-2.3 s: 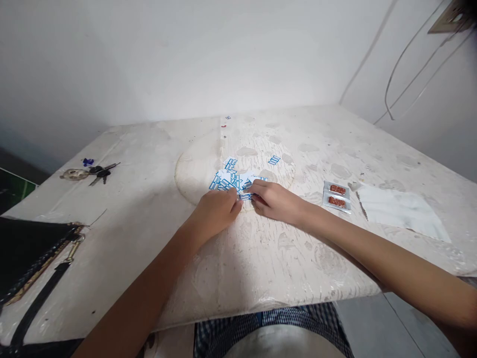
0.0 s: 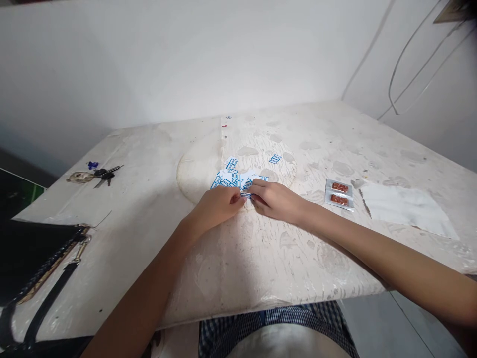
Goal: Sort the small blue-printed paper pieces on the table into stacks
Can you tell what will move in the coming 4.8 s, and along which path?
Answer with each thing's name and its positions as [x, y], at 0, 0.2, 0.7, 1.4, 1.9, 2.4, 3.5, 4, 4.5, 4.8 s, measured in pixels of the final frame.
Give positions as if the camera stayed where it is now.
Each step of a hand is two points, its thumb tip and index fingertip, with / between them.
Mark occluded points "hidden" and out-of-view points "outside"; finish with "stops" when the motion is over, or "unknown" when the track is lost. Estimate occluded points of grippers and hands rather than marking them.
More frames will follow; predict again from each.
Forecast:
left hand: [245, 199]/[234, 207] [245, 198]/[241, 201] [246, 196]/[242, 202] [240, 180]/[242, 190] [242, 191]/[246, 194] [247, 200]/[248, 197] [252, 197]/[247, 200] [248, 195]/[246, 201] stops
right hand: [255, 198]/[249, 200] [255, 198]/[248, 199] [257, 196]/[249, 198] [257, 196]/[252, 199] [255, 197]/[251, 198] [253, 195]/[252, 198] [255, 194]/[251, 198] [270, 200]/[250, 190] [265, 211]/[247, 191] [277, 160]/[271, 149]

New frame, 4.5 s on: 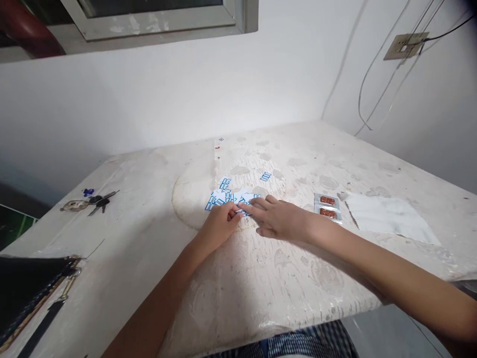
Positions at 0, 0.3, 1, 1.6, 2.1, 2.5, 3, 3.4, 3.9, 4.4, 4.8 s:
blue-printed paper piece: [266, 176] [265, 175] [263, 178] [250, 207] [253, 206] [247, 211] [245, 214] hidden hidden hidden hidden
right hand: [260, 230]/[241, 211] [267, 179]/[262, 169] [262, 178]/[261, 178] [254, 214]/[263, 213] [270, 210]/[264, 211] [260, 213]/[252, 208] [253, 216]/[252, 214] [252, 217]/[250, 215] [252, 216]/[257, 217] [238, 195]/[235, 197] [222, 202]/[214, 198]

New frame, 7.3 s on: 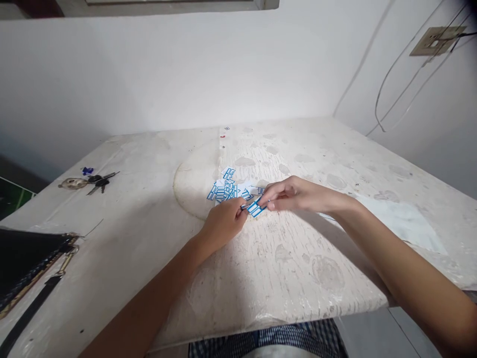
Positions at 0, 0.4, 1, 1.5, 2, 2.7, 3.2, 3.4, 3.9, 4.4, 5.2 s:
blue-printed paper piece: hidden hidden hidden hidden hidden hidden hidden hidden hidden [217, 181] [267, 186]
right hand: [271, 209]/[260, 208] [267, 206]/[259, 205] [258, 204]/[257, 198] [258, 208]/[249, 206] [261, 211]/[248, 195] [259, 184]/[252, 183] [245, 190]/[235, 185] [236, 197]/[237, 187] [224, 200]/[225, 183] [213, 196]/[215, 183] [269, 174]/[271, 180]

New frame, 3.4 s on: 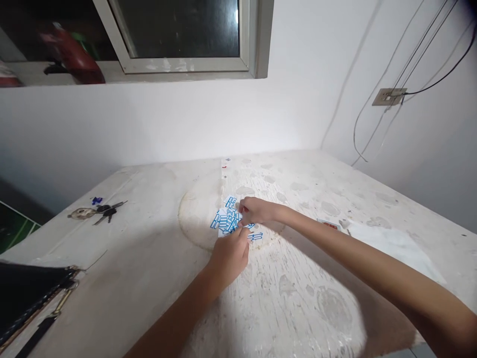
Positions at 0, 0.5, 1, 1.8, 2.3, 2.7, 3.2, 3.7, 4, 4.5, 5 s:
blue-printed paper piece: hidden hidden [223, 210] [269, 214] [276, 221] [281, 221] [258, 232] [256, 234] hidden hidden hidden
right hand: [241, 225]/[241, 215] [229, 229]/[230, 211] [219, 224]/[220, 211] [270, 204]/[273, 208] [279, 218]/[270, 212] [285, 222]/[270, 209] [265, 236]/[261, 228] [265, 238]/[261, 233] [263, 237]/[260, 230] [259, 234]/[263, 233] [270, 225]/[261, 215]

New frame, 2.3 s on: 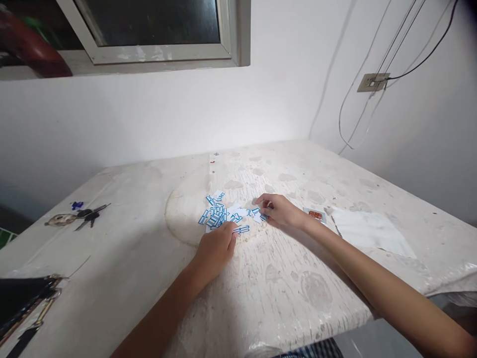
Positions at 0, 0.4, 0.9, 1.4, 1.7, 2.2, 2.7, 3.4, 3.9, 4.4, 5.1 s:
blue-printed paper piece: [262, 215] [264, 215] [242, 228] [242, 228] hidden hidden hidden hidden hidden hidden hidden
blue-printed paper piece: hidden hidden hidden hidden hidden hidden [255, 213] [251, 223] [240, 226] hidden hidden
right hand: [265, 211]/[256, 206] [268, 215]/[254, 204] [249, 230]/[245, 223] [251, 232]/[246, 227] [249, 231]/[245, 224] [244, 229]/[248, 227] [256, 219]/[248, 209] [252, 216]/[252, 216] [249, 226]/[249, 228] [244, 227]/[252, 226] [245, 228]/[244, 225]

